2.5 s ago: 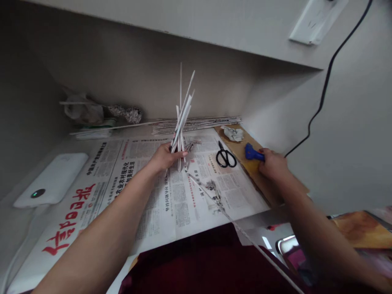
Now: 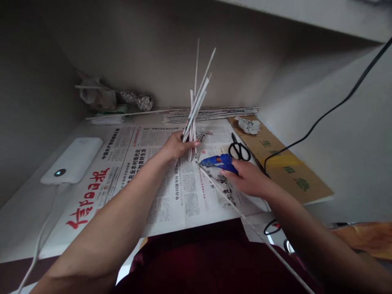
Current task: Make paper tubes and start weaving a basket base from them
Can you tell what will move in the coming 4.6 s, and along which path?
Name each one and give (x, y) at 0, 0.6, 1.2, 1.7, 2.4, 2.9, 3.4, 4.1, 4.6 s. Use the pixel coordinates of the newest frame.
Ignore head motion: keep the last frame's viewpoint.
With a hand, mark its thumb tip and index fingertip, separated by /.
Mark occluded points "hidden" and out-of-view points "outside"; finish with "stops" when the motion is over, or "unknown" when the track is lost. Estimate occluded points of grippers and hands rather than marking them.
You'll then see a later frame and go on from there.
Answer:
bunch of paper tubes: (194, 118) (193, 119) (192, 119) (192, 119) (191, 119) (190, 120) (175, 116) (202, 116) (207, 115)
left hand: (200, 144)/(195, 142) (201, 144)/(195, 142) (200, 144)/(194, 142) (200, 144)/(194, 142) (199, 143)/(192, 141) (199, 145)/(190, 143) (192, 124)/(188, 129) (208, 148)/(204, 143) (208, 151)/(203, 146)

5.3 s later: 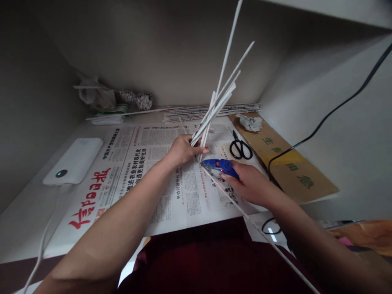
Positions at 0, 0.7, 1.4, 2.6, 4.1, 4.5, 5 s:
bunch of paper tubes: (212, 112) (208, 111) (204, 110) (213, 143) (194, 139) (187, 122) (181, 110)

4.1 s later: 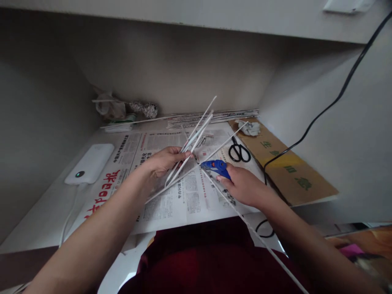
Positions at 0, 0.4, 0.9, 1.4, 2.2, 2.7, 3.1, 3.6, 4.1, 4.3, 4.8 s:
bunch of paper tubes: (193, 143) (187, 128) (181, 118) (181, 116) (182, 116) (183, 116) (188, 112) (192, 113) (196, 113) (200, 113) (210, 118)
left hand: (193, 155)/(192, 158) (195, 145)/(191, 147) (194, 134)/(190, 138) (193, 133)/(190, 136) (193, 134)/(190, 137) (194, 134)/(191, 137) (197, 136)/(194, 139) (200, 138)/(197, 141) (203, 140)/(199, 143) (203, 141)/(200, 143) (206, 146)/(204, 147)

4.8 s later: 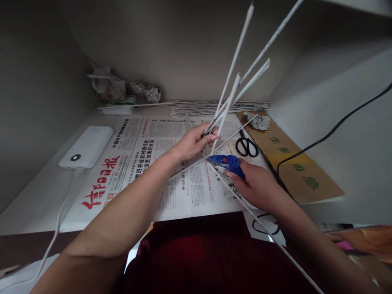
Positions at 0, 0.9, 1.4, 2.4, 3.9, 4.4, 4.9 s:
bunch of paper tubes: (227, 105) (228, 106) (211, 98) (214, 137) (190, 116) (196, 118) (181, 121)
left hand: (219, 136)/(215, 138) (216, 135)/(216, 137) (201, 126)/(197, 136) (198, 156)/(197, 155) (200, 118)/(197, 119) (208, 130)/(206, 128) (208, 132)/(208, 127)
right hand: (230, 172)/(232, 169) (226, 171)/(227, 167) (226, 172)/(227, 169) (231, 169)/(233, 171) (231, 169)/(235, 176) stops

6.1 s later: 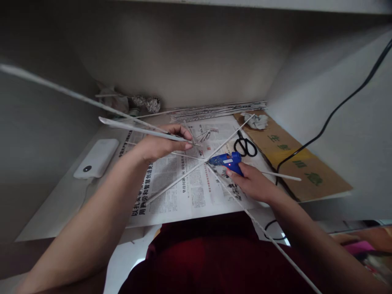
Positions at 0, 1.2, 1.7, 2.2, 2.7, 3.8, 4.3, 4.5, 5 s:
bunch of paper tubes: (159, 133) (191, 132) (188, 130) (189, 127) (195, 130) (201, 137) (200, 139) stops
left hand: (194, 146)/(191, 140) (205, 140)/(201, 143) (207, 144)/(202, 147) (203, 140)/(200, 143) (207, 143)/(205, 144) (209, 146)/(207, 146) (208, 145)/(204, 147) stops

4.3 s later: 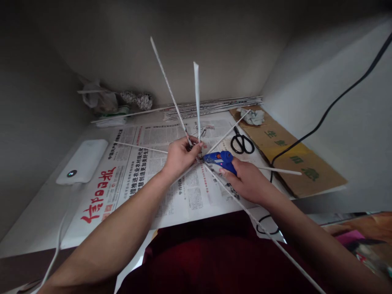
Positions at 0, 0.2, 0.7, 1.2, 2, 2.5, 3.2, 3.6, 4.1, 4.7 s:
bunch of paper tubes: (195, 137) (194, 138) (192, 137) (192, 138) (199, 170) (197, 172) stops
left hand: (203, 144)/(200, 145) (202, 143)/(200, 145) (203, 143)/(198, 145) (203, 143)/(197, 145) (191, 179)/(200, 169) (203, 172)/(207, 152) stops

